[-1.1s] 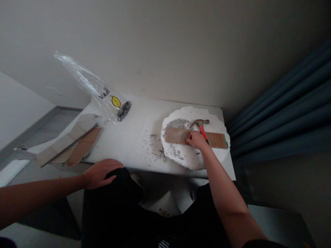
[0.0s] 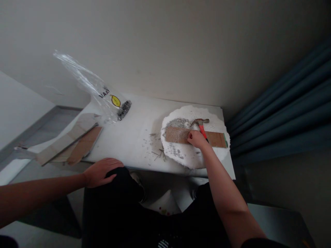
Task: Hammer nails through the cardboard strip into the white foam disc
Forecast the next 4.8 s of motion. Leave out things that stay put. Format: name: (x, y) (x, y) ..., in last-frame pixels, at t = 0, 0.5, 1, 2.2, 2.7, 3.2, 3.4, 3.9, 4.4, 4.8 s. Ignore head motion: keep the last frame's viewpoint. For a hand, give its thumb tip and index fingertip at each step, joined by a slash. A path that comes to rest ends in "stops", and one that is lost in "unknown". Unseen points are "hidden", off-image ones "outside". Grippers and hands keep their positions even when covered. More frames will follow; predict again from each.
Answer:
small metal nail: (188, 139) (187, 139) (188, 139) (189, 138) (188, 137) (189, 137) (189, 136) (188, 134) (166, 137) hidden
right hand: (189, 139)/(189, 139) (188, 138)/(189, 139) (189, 138)/(189, 139) (189, 138)/(189, 139) (190, 138)/(188, 139) (190, 138)/(188, 137) (190, 137)/(189, 137) (188, 133)/(187, 133) (170, 140)/(167, 137) (191, 138)/(190, 139)

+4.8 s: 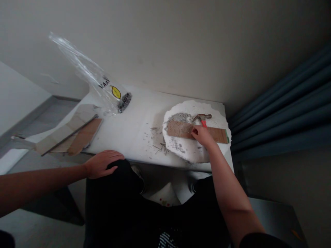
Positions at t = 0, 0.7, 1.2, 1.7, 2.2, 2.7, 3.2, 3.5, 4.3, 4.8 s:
small metal nail: hidden (188, 134) (190, 132) (189, 131) (165, 147) hidden hidden hidden hidden hidden
small metal nail: hidden hidden hidden hidden hidden hidden (187, 133) (186, 133) (187, 133) (163, 149)
right hand: (193, 133)/(192, 133) (189, 133)/(189, 134) (192, 132)/(190, 133) (190, 132)/(189, 133) (165, 149)/(166, 149) (190, 129)/(188, 128) (189, 133)/(188, 133) (188, 133)/(188, 133) (189, 132)/(188, 132) (165, 148)/(165, 148)

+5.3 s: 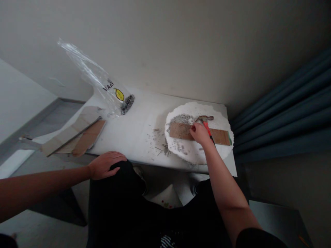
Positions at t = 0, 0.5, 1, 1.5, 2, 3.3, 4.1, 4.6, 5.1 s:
small metal nail: hidden (189, 135) (187, 135) (188, 134) (175, 139) hidden hidden hidden hidden
right hand: (191, 130)/(190, 130) (190, 135)/(190, 135) (189, 135)/(190, 134) (190, 135)/(189, 133) (177, 140)/(177, 140) (187, 135)/(187, 135) stops

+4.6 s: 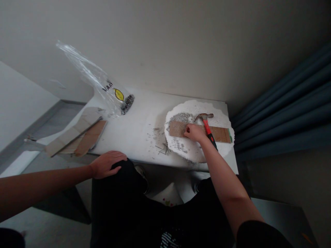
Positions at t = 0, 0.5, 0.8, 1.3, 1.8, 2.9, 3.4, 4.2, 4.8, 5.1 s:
small metal nail: (185, 133) (185, 132) (189, 126) (174, 134) hidden hidden hidden hidden hidden hidden
small metal nail: hidden hidden hidden hidden (188, 132) (186, 133) (187, 133) (173, 129) hidden hidden
right hand: (186, 133)/(187, 133) (186, 132)/(186, 133) (190, 124)/(190, 127) (176, 135)/(175, 135) (189, 131)/(188, 132) (187, 133)/(188, 132) (188, 133)/(188, 132) (173, 130)/(174, 130) (186, 132)/(186, 132) (185, 133)/(185, 132)

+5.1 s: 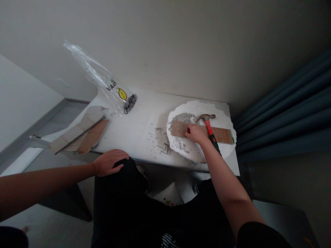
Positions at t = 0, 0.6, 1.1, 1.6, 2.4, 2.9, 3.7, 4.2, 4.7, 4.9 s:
small metal nail: (186, 133) (185, 133) (186, 132) (186, 131) (170, 140) hidden hidden hidden hidden hidden
right hand: (187, 133)/(187, 133) (186, 133)/(187, 133) (187, 132)/(187, 131) (187, 131)/(187, 129) (172, 139)/(172, 134) (187, 132)/(186, 131) stops

